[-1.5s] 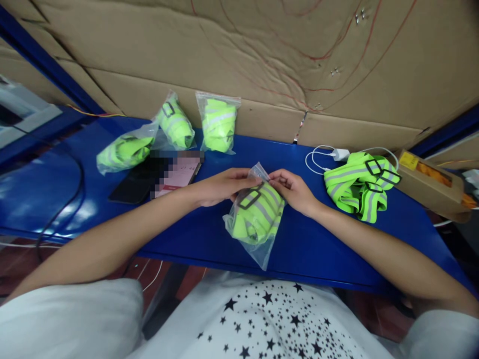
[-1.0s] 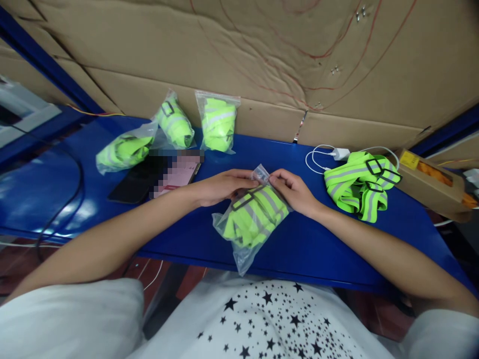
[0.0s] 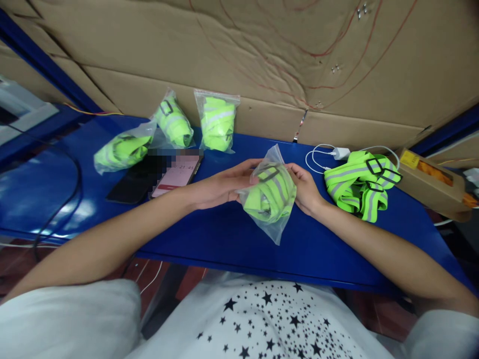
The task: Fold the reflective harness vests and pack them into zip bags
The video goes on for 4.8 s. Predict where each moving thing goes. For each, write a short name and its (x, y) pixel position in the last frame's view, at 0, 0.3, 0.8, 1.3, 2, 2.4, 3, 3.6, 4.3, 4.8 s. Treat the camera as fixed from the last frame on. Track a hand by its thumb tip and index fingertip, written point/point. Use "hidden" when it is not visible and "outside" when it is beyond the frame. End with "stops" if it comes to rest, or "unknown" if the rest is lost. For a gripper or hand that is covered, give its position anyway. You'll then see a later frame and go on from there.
zip bag with folded neon vest: (268, 194) (258, 193) (245, 188) (246, 188) (243, 181) (253, 174) (262, 161) (265, 164) (260, 130) (260, 129)
left hand: (263, 181)/(271, 165) (254, 178)/(262, 165) (251, 166)/(251, 165) (258, 167)/(252, 167) (252, 159)/(246, 158) (244, 144)/(244, 147) (251, 178)/(247, 151) (250, 169)/(248, 146) (219, 132)/(217, 115) (175, 127)/(143, 102)
right hand: (283, 166)/(281, 174) (283, 169)/(289, 182) (272, 178)/(271, 181) (273, 184)/(273, 179) (274, 182)/(274, 179) (284, 170)/(284, 170) (285, 174)/(287, 163) (274, 181)/(277, 176) (270, 144)/(272, 144) (283, 189)/(285, 167)

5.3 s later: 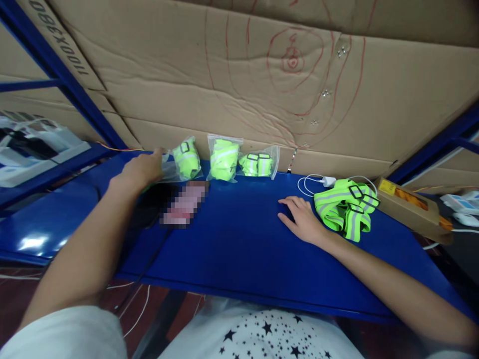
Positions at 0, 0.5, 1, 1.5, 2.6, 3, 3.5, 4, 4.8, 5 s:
zip bag with folded neon vest: (150, 172) (255, 219) (236, 180) (143, 133) (147, 174) stops
neon reflective harness vest: (346, 206) (346, 206) (346, 206) (356, 202) (332, 187) (287, 232) (287, 229) (285, 235) (271, 221) (274, 215)
left hand: (174, 167)/(170, 151) (256, 209)/(267, 182) (239, 179)/(235, 169) (162, 147)/(158, 129) (238, 188)/(241, 180) (254, 231)/(269, 197) (249, 220)/(263, 199) (252, 214)/(262, 209) (245, 206)/(244, 185) (242, 199)/(239, 180)
right hand: (280, 214)/(278, 202) (278, 227)/(275, 210) (278, 224)/(273, 213) (314, 199)/(312, 185) (342, 178)/(327, 174) (279, 240)/(266, 237) (302, 202)/(295, 190) (285, 215)/(282, 203) (297, 204)/(297, 206) (323, 190)/(317, 187)

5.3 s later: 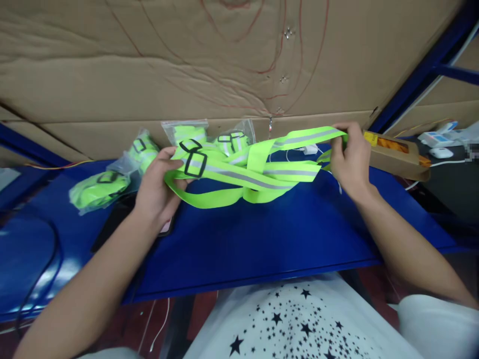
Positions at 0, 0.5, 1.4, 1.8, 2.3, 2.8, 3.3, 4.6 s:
neon reflective harness vest: (251, 170) (255, 189) (257, 198) (244, 216) (243, 225) (243, 230) (248, 238) (269, 211)
left hand: (184, 163)/(181, 152) (214, 190)/(222, 169) (235, 215)/(244, 190) (230, 200)/(238, 181) (240, 204)/(251, 191) (240, 208)/(251, 186) (254, 226)/(257, 203) (226, 194)/(232, 193)
right hand: (337, 138)/(329, 128) (295, 176)/(287, 159) (284, 190)/(288, 181) (282, 194)/(278, 198) (273, 206)/(274, 212) (272, 200)/(269, 204) (267, 208)/(269, 215) (306, 149)/(312, 145)

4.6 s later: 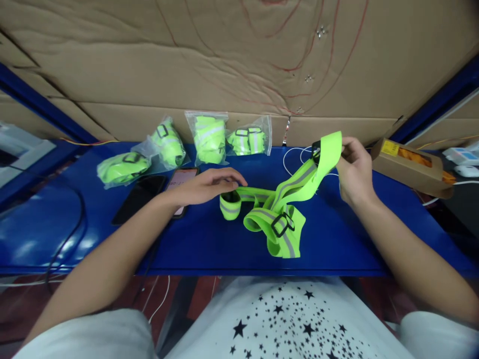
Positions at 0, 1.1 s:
left hand: (241, 186)/(246, 186) (197, 145)/(204, 138)
right hand: (324, 151)/(331, 148) (283, 198)/(273, 192)

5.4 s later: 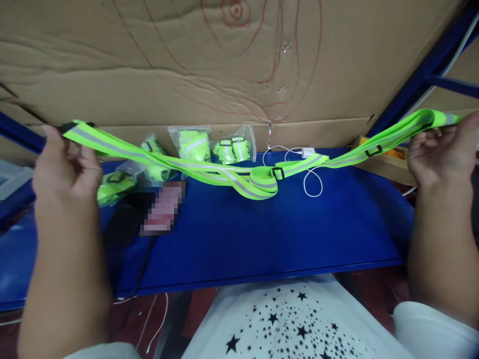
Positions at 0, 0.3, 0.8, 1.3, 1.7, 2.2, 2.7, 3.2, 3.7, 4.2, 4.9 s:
neon reflective harness vest: (254, 177) (254, 148) (256, 176) (256, 174) (263, 181) (258, 188) (259, 186) (261, 194) (257, 203) (254, 208) (263, 226)

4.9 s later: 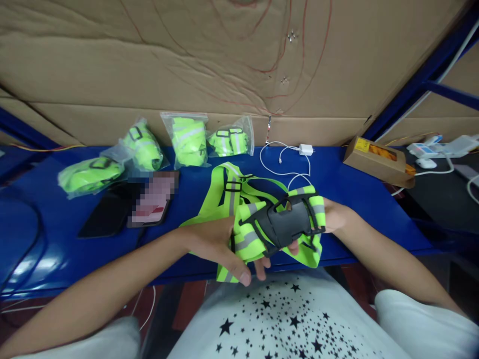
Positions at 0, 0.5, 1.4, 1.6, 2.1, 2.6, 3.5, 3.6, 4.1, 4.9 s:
neon reflective harness vest: (262, 219) (255, 213) (274, 192) (269, 197) (270, 196) (262, 205) (250, 211) (250, 211) (254, 210) (256, 212)
left hand: (249, 296)/(266, 268) (264, 246)/(270, 229) (262, 223)/(259, 212) (266, 234)/(271, 205) (260, 225)/(262, 189) (251, 230)/(266, 196) (265, 217)/(262, 196) (266, 216)/(264, 194) (259, 204)/(247, 168) (252, 197)/(253, 189)
right hand: (311, 236)/(295, 238) (280, 211)/(269, 205) (311, 169)/(284, 172) (301, 183)/(279, 186) (312, 163)/(276, 169) (297, 178)/(272, 184) (263, 222)/(247, 194) (267, 210)/(254, 191) (265, 208)/(265, 179) (277, 191)/(264, 183)

